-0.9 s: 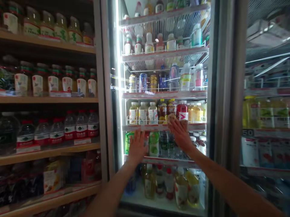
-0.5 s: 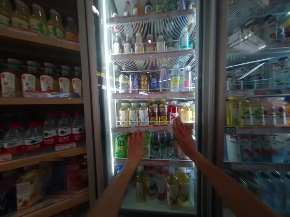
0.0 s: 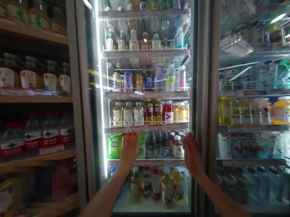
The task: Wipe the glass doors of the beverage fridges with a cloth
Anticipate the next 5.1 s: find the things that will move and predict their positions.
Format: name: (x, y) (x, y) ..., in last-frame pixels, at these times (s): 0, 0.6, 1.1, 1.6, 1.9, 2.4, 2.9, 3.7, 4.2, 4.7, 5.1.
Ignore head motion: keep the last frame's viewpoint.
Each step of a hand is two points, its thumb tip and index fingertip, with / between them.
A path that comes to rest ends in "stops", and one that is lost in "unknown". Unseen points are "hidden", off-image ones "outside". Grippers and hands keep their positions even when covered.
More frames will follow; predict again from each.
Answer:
small beige-brown cloth: (191, 139) (180, 119) (168, 112) (155, 119) (149, 121) (172, 103) (176, 99) (116, 104) (103, 102) (107, 103) (116, 108)
left hand: (139, 149)/(137, 133) (137, 149)/(137, 134) (132, 136)/(126, 121) (130, 135)/(126, 121) (130, 135)/(126, 121) (130, 136)/(126, 121) (129, 136)/(126, 122) (122, 108)/(119, 101) (114, 104)/(110, 97) (120, 105)/(117, 96) (125, 113)/(124, 104)
right hand: (186, 145)/(186, 136) (173, 131)/(172, 123) (165, 122)/(161, 114) (159, 124)/(153, 117) (158, 124)/(151, 118) (166, 115)/(164, 105) (166, 111)/(165, 99) (176, 117)/(179, 105) (176, 116)/(176, 106) stops

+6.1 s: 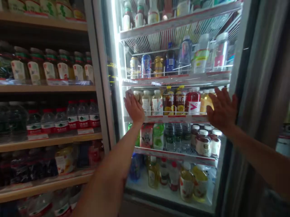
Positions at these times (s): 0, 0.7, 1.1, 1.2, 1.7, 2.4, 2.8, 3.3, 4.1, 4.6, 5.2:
small beige-brown cloth: (133, 97) (170, 113) (169, 120) (140, 112) (159, 109) (189, 106) (193, 97) (177, 84) (181, 90) (168, 105) (130, 116)
left hand: (142, 102)/(140, 91) (167, 123)/(173, 115) (162, 125)/(166, 118) (147, 121)/(147, 112) unknown
right hand: (209, 106)/(210, 93) (209, 105)/(208, 92) (208, 105)/(209, 91) (208, 105)/(209, 91) (208, 105)/(209, 92) (209, 105)/(208, 92) (209, 105)/(208, 92) (209, 105)/(208, 91) (204, 100)/(205, 85) (201, 100)/(204, 85) (201, 101)/(203, 89)

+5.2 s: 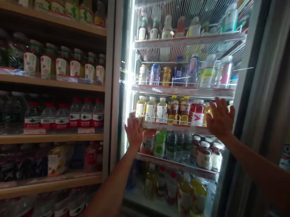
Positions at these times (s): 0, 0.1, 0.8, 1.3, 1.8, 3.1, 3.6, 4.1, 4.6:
small beige-brown cloth: (135, 120) (141, 124) (158, 141) (144, 138) (173, 119) (188, 129) (221, 140) (235, 146) (211, 144)
left hand: (145, 129)/(144, 119) (147, 131)/(144, 122) (154, 151)/(159, 145) (144, 149)/(148, 143) (171, 128)/(169, 116) (159, 139)/(158, 122) (161, 141)/(162, 121) stops
right hand: (207, 113)/(209, 102) (207, 113)/(210, 102) (208, 114)/(209, 103) (208, 113)/(209, 103) (176, 135)/(170, 123) (184, 141)/(179, 131) (201, 149)/(199, 139) (208, 153)/(213, 143) (201, 152)/(200, 142)

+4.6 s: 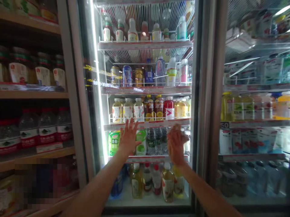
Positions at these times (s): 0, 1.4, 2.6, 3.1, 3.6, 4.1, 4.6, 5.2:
small beige-brown cloth: (179, 134) (193, 94) (175, 83) (184, 91) (189, 130) (166, 143) (155, 140) (170, 116)
left hand: (139, 140)/(137, 122) (138, 124)/(133, 105) (138, 123)/(133, 105) (139, 124)/(133, 105) (139, 130)/(134, 112) (137, 142)/(137, 123) (134, 147)/(136, 130) (136, 151)/(137, 135)
right hand: (172, 142)/(170, 134) (174, 105)/(173, 95) (164, 97)/(159, 90) (177, 107)/(173, 98) (184, 136)/(181, 127) (170, 146)/(160, 141) (159, 143)/(150, 141) (169, 134)/(160, 129)

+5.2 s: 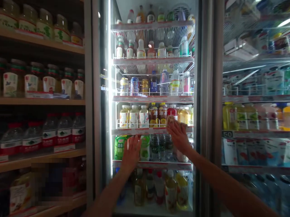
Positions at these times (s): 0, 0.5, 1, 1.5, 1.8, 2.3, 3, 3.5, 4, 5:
small beige-brown cloth: (174, 124) (183, 136) (188, 145) (165, 156) (160, 132) (152, 146) (170, 112) (164, 127) (182, 118) (166, 99)
left hand: (141, 155)/(142, 140) (147, 155)/(151, 138) (147, 154)/(151, 139) (145, 155)/(150, 140) (140, 150)/(140, 134) (139, 152)/(140, 135) (139, 140)/(139, 123) (143, 129)/(141, 112) unknown
right hand: (172, 140)/(164, 135) (181, 144)/(175, 137) (187, 153)/(180, 145) (170, 158)/(161, 155) (159, 146)/(153, 141) (157, 146)/(149, 144) (168, 125)/(161, 120) (168, 130)/(160, 126) (180, 125)/(175, 118) (162, 113)/(157, 105)

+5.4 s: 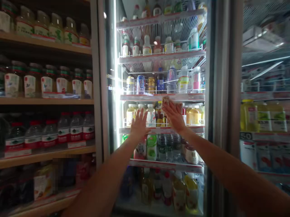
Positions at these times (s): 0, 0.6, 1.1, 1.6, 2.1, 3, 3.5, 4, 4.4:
small beige-brown cloth: (169, 104) (164, 123) (205, 113) (197, 128) (170, 148) (148, 154) (161, 133) (198, 162) (195, 160)
left hand: (150, 130)/(147, 112) (150, 139)/(148, 120) (150, 139)/(148, 122) (149, 144)/(148, 127) (147, 149)/(148, 133) (132, 160)/(135, 145) (141, 158)/(143, 143) (149, 163)/(153, 147) (149, 164)/(153, 147)
right hand: (168, 118)/(161, 111) (169, 131)/(161, 128) (196, 131)/(193, 122) (193, 147)/(186, 139) (174, 154)/(166, 149) (151, 166)/(145, 163) (162, 152)/(154, 146) (200, 169)/(188, 160) (196, 168)/(188, 160)

